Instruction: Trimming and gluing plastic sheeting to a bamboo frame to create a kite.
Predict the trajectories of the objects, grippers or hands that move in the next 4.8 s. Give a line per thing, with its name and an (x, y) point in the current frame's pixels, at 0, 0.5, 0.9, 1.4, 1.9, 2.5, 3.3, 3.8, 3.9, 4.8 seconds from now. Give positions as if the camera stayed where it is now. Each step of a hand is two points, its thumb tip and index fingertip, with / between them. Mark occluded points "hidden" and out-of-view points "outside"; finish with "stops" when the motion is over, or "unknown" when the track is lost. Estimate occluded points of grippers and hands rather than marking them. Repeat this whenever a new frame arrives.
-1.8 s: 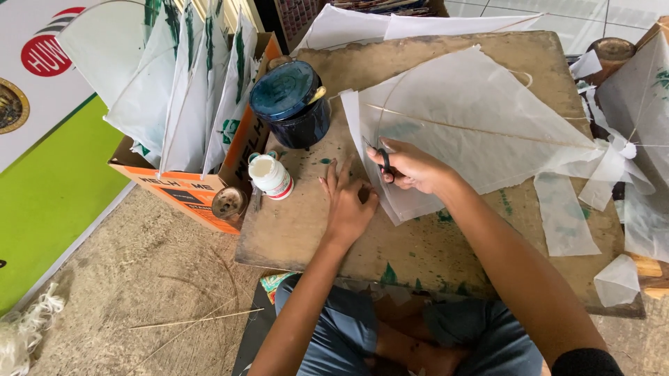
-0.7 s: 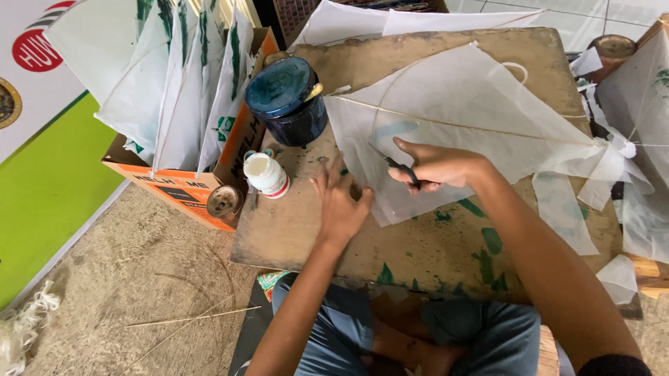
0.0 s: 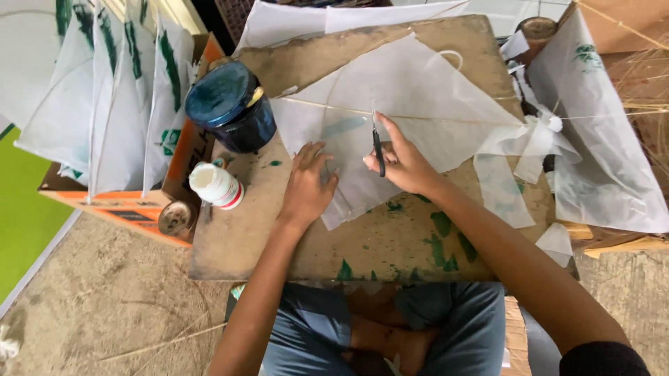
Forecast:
black-handled scissors: (377, 146) (388, 148) (404, 142) (405, 142) (395, 143) (396, 144) (367, 152) stops
white plastic kite with bamboo frame: (395, 120) (395, 121) (415, 121) (445, 133) (441, 133) (447, 134) (443, 134) stops
long white plastic strip: (303, 169) (303, 168) (321, 170) (343, 178) stops
left hand: (334, 173)/(333, 159) (352, 169)/(343, 150) (368, 170)/(363, 151) (378, 173)/(381, 153) (345, 158)/(342, 140) (343, 162)/(341, 142) (344, 168)/(333, 138) (342, 166)/(332, 136) (343, 168)/(332, 136) (336, 158)/(331, 134)
right hand: (365, 161)/(375, 114) (374, 163)/(385, 118) (386, 159)/(403, 107) (388, 159)/(404, 109) (382, 158)/(389, 119) (383, 157)/(387, 120) (354, 137)/(373, 173) (355, 145)/(371, 162) (355, 144)/(371, 166) (361, 144)/(368, 166)

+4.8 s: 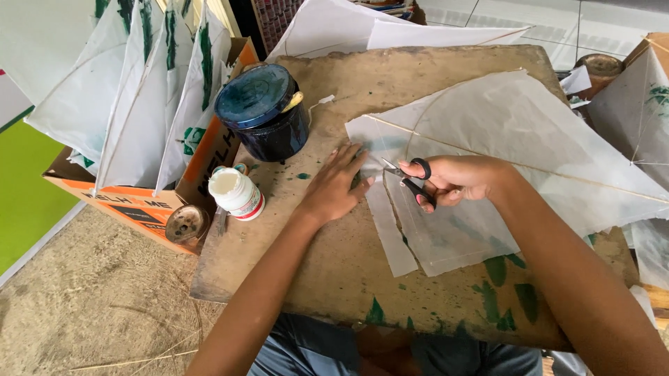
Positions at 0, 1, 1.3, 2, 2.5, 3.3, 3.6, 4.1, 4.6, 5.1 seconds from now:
black-handled scissors: (409, 179) (403, 173) (404, 175) (399, 170) (397, 169) (385, 161) (387, 156) (382, 155) (380, 150) (379, 144)
right hand: (403, 168)/(405, 193) (378, 159)/(400, 186) (382, 165)/(402, 190) (375, 157)/(399, 181) (372, 163)/(396, 178) (352, 149)/(384, 172) (356, 151)/(386, 167) (352, 145)/(380, 165) (350, 137)/(376, 157) (353, 136)/(377, 154)

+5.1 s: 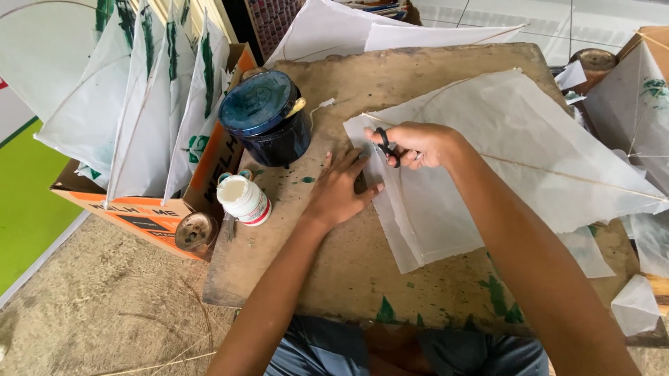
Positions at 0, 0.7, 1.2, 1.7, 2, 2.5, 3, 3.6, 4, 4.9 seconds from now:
black-handled scissors: (384, 146) (382, 137) (382, 133) (378, 131) (374, 129) (376, 123) (375, 122) (375, 122) (372, 114) (433, 164)
long white plastic strip: (382, 198) (381, 198) (382, 200) (381, 200) (380, 199) (380, 199) (380, 197) (380, 200) (381, 198) (329, 257)
left hand: (382, 186)/(370, 157) (382, 185)/(369, 156) (382, 186)/(369, 156) (381, 185)/(368, 157) (380, 186)/(368, 157) (379, 185)/(368, 156) (380, 186)/(368, 157) (378, 186)/(368, 158) (382, 187)/(368, 158) (361, 196)/(373, 179)
right hand: (358, 139)/(382, 155) (357, 129)/(382, 143) (356, 131)/(383, 139) (353, 124)/(379, 137) (350, 124)/(376, 136) (348, 117)/(374, 132) (347, 116)/(377, 132) (355, 123)/(375, 127) (368, 117)/(367, 115) (430, 191)/(454, 126)

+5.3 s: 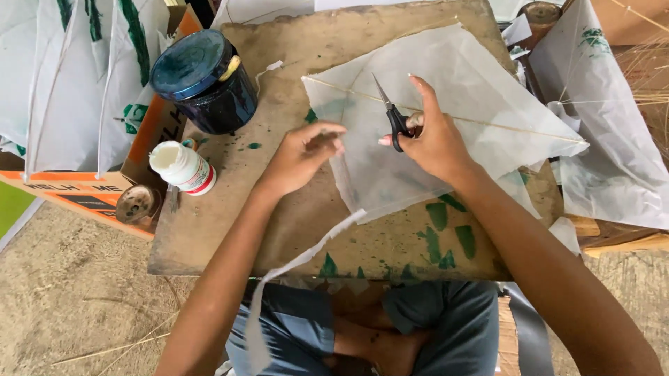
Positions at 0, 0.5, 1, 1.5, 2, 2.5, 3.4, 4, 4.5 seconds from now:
black-handled scissors: (394, 116) (408, 113) (407, 118) (423, 135) (426, 129) (466, 139) (534, 158) (557, 157) (553, 154)
white plastic kite with bamboo frame: (431, 118) (438, 120) (421, 127) (410, 125) (410, 124) (407, 125) (421, 140) (416, 139) (411, 138)
left hand: (339, 143)/(346, 126) (367, 171)/(354, 128) (343, 147)/(336, 116) (398, 186)/(381, 147) (396, 183)/(381, 143) (395, 185)/(382, 147) (492, 192)/(495, 152) (475, 201)/(474, 159) (447, 198)/(449, 157)
right hand: (384, 143)/(412, 80) (393, 133)/(433, 75) (400, 144)/(451, 63) (423, 160)/(452, 96) (430, 149)/(465, 80) (471, 162)/(497, 106) (521, 184)/(565, 105) (566, 184)/(593, 104) (542, 172)/(606, 90)

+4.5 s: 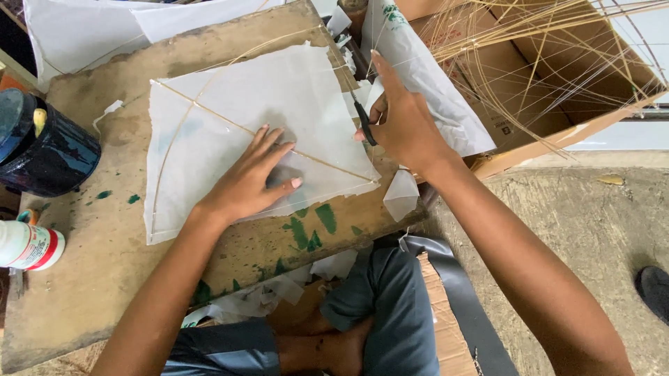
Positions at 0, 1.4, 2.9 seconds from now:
black-handled scissors: (363, 117) (374, 138) (361, 120)
left hand: (298, 183)/(295, 145) (342, 180)/(350, 146) (322, 177)/(328, 140)
right hand: (361, 135)/(376, 53) (378, 159)/(368, 88) (358, 124)/(343, 102)

